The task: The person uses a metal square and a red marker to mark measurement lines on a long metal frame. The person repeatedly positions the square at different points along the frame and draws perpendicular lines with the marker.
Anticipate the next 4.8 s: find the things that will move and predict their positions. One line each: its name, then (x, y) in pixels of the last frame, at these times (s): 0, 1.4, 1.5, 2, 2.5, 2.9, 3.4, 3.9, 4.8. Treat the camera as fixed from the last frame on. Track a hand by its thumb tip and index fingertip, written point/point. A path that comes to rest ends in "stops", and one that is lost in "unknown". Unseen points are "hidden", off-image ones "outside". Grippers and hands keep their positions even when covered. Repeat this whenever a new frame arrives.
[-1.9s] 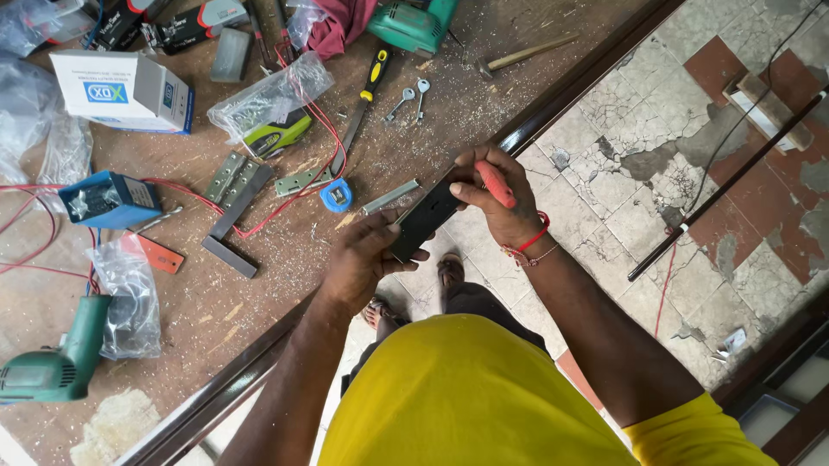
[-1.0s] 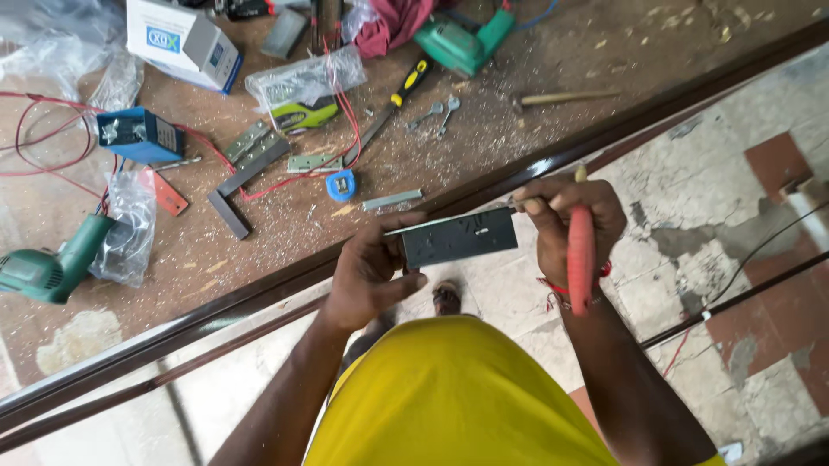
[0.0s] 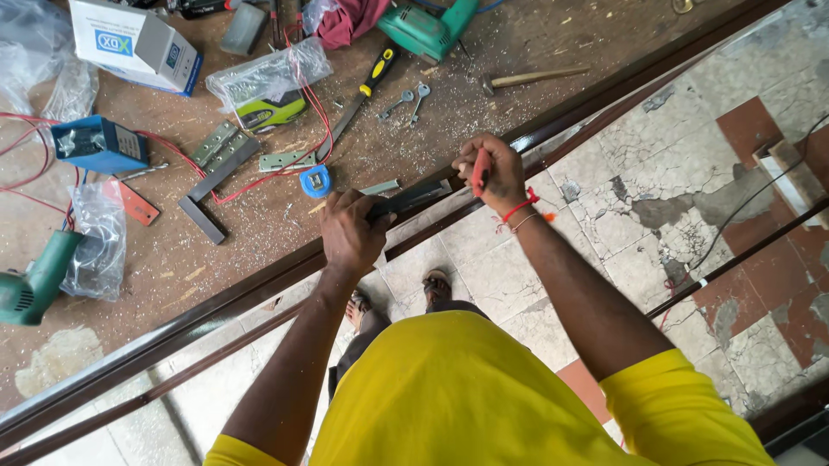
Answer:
red marker: (481, 170) (473, 184) (472, 185) (463, 188) (476, 188) (481, 186) (477, 190) stops
left hand: (390, 215)/(380, 204) (391, 215)/(375, 181) (391, 214)/(376, 181) (391, 215)/(377, 180) (401, 216)/(386, 180) (382, 228)/(368, 210) (383, 235)/(371, 223) (376, 233)/(345, 221) (402, 203)/(397, 216)
right hand: (450, 155)/(454, 142) (444, 176)/(441, 158) (444, 175)/(440, 158) (441, 187)/(437, 161) (452, 189)/(452, 169) (456, 187)/(459, 168) (453, 191)/(455, 173) stops

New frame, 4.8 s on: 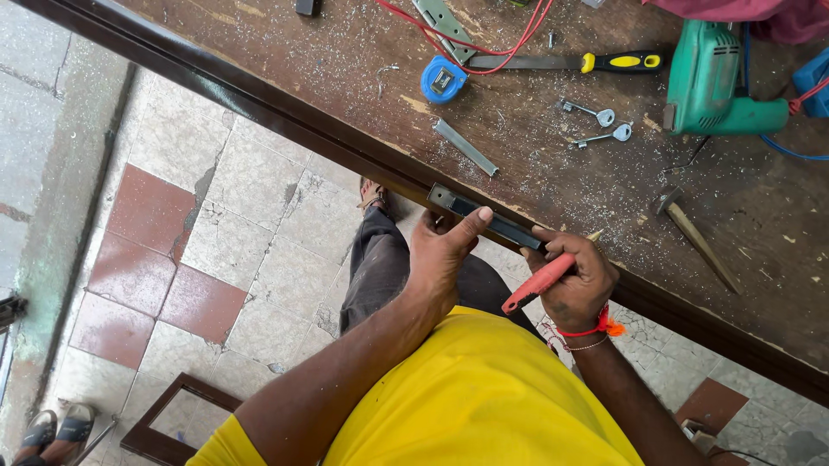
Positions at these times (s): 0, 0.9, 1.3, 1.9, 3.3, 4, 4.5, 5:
black mortise lock body: (490, 221) (497, 228) (511, 232) (514, 236) (444, 262) (451, 263) stops
red marker: (543, 280) (535, 274) (668, 259) (593, 278) (464, 116) (458, 122) (450, 122) (518, 123)
left hand: (486, 211)/(467, 204) (471, 215)/(454, 200) (469, 218)/(449, 203) (462, 214)/(447, 202) (504, 205)/(483, 198) stops
right hand: (526, 251)/(550, 245) (525, 249)/(543, 242) (641, 240)/(611, 218) (549, 240)/(549, 228) (456, 167)/(460, 162) (463, 167)/(453, 164) (460, 164)/(444, 168) (468, 145)/(448, 131)

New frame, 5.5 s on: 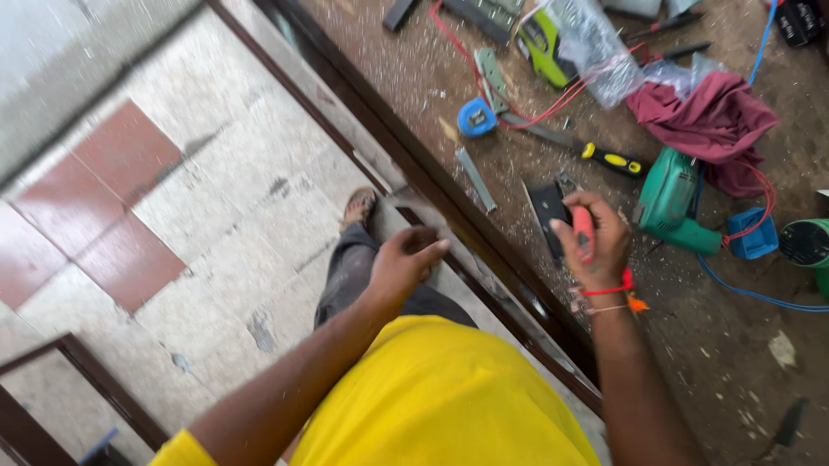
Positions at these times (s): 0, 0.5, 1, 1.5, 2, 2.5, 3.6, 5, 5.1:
black mortise lock body: (551, 214) (621, 222) stops
red marker: (584, 233) (572, 286) (553, 304) (555, 302) (552, 300) (551, 302) (418, 265) (407, 262) (404, 270)
L-shaped metal try square: (403, 12) outside outside (464, 140) (486, 166) (493, 156) (487, 138) (486, 129) (490, 128)
left hand: (444, 243)/(434, 233) (409, 25)/outside outside (380, 184)/(406, 180) (391, 212)/(426, 194) stops
right hand: (553, 222)/(566, 205) (566, 254)/(573, 244) (567, 271)/(576, 269) (574, 265)/(583, 263) (573, 264)/(584, 260) (568, 268)/(580, 263) (422, 223)/(433, 233) (414, 228)/(423, 240) (409, 234)/(415, 245)

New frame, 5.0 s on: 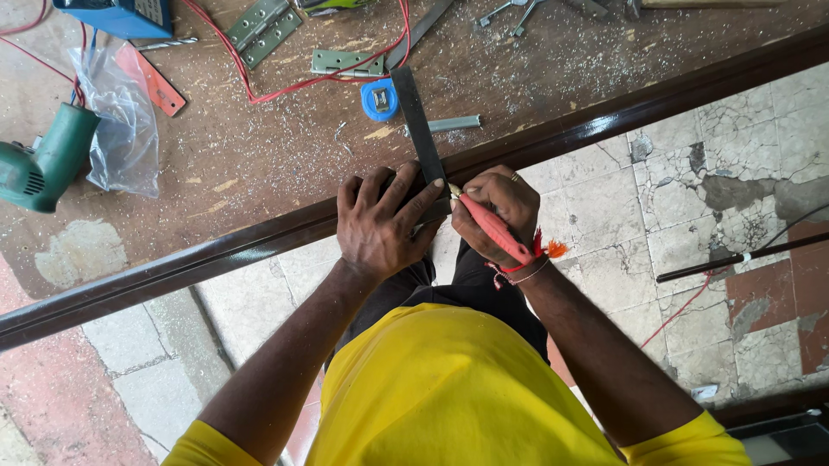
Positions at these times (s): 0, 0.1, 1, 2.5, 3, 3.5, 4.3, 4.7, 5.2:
black mortise lock body: (586, 6) (586, 6) (586, 6) (586, 6) (586, 6) (586, 6) outside outside (531, 130)
red marker: (492, 225) (498, 231) (487, 187) (554, 165) (668, 242) (634, 171) outside outside (573, 61)
L-shaped metal try square: (425, 148) (424, 148) (424, 142) (426, 139) (249, 104) (285, 68) (231, 85) stops
left hand: (437, 220)/(436, 182) (439, 221)/(437, 181) (442, 216)/(437, 177) (439, 211)/(438, 175) (227, 124)/(234, 113) (254, 72)/(266, 67) (312, 204)/(297, 189) (416, 189)/(402, 174) (496, 156)/(471, 110)
right hand: (460, 202)/(477, 201) (464, 209)/(478, 209) (444, 166)/(464, 166) (506, 151)/(516, 148) (637, 207)/(634, 197) (599, 142)/(581, 124) (553, 0)/outside (556, 4)/outside (533, 99)/(520, 80)

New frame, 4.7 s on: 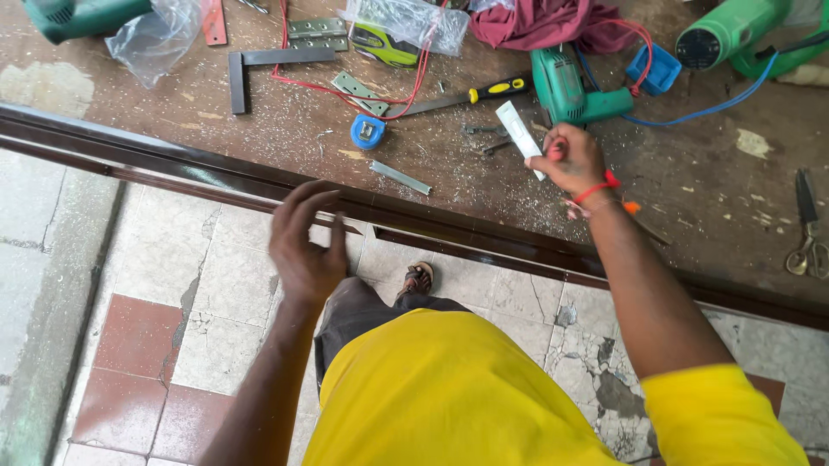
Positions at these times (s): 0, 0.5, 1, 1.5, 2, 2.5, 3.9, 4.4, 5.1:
black mortise lock body: (522, 137) (431, 210) (421, 218) (421, 221) (421, 221) (419, 222) stops
red marker: (556, 150) (496, 192) (501, 228) (503, 229) (502, 231) (501, 231) (507, 272) (470, 280) (467, 277)
left hand: (339, 208)/(334, 189) (419, 228)/(418, 184) (399, 230)/(406, 192) (403, 234)/(412, 196) (404, 235)/(411, 197) (401, 235)/(410, 198) (396, 231)/(404, 201) (391, 237)/(402, 204) (392, 239)/(402, 205)
right hand: (515, 156)/(534, 140) (458, 200)/(457, 183) (471, 216)/(474, 198) (473, 217)/(474, 201) (473, 217)/(473, 201) (471, 216)/(473, 203) (477, 249)/(483, 241) (457, 255)/(471, 251) (453, 253)/(466, 250)

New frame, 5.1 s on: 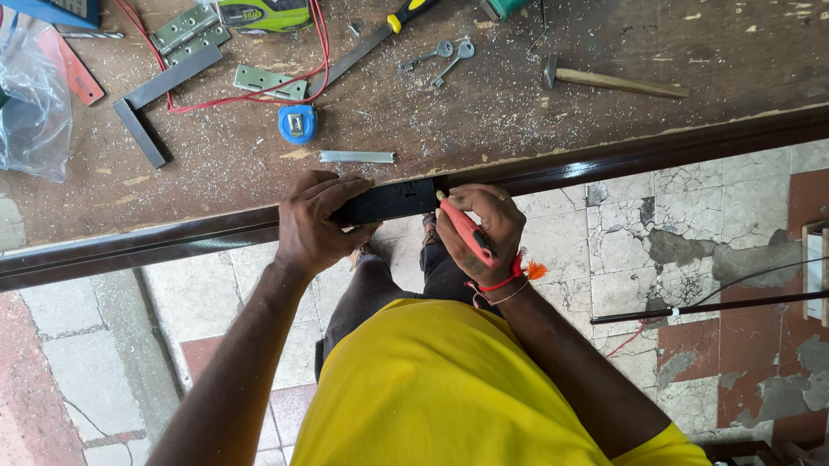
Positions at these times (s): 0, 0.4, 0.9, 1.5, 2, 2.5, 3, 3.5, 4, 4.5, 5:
black mortise lock body: (386, 202) (387, 200) (387, 201) (389, 195) (381, 194) (383, 194) (391, 192) (400, 190) (413, 188) (387, 199) (380, 203)
red marker: (466, 230) (489, 228) (474, 215) (452, 205) (367, 173) (353, 173) (348, 178) (355, 165) (457, 142) (451, 154) (445, 158)
left hand: (375, 220)/(368, 183) (376, 222)/(369, 183) (375, 219)/(369, 181) (380, 217)/(376, 175) (391, 203)/(378, 177) (393, 197)/(380, 176) (391, 205)/(379, 180) (392, 208)/(378, 175) (392, 209)/(384, 168) (370, 219)/(363, 183) (366, 220)/(359, 185)
right hand: (442, 210)/(454, 203) (456, 210)/(465, 201) (446, 200)/(458, 196) (411, 210)/(414, 201) (347, 194)/(354, 178) (345, 196)/(343, 173) (348, 192)/(345, 180) (346, 190)/(347, 180) (448, 203)/(446, 164) (429, 212)/(436, 163) (425, 212)/(432, 167)

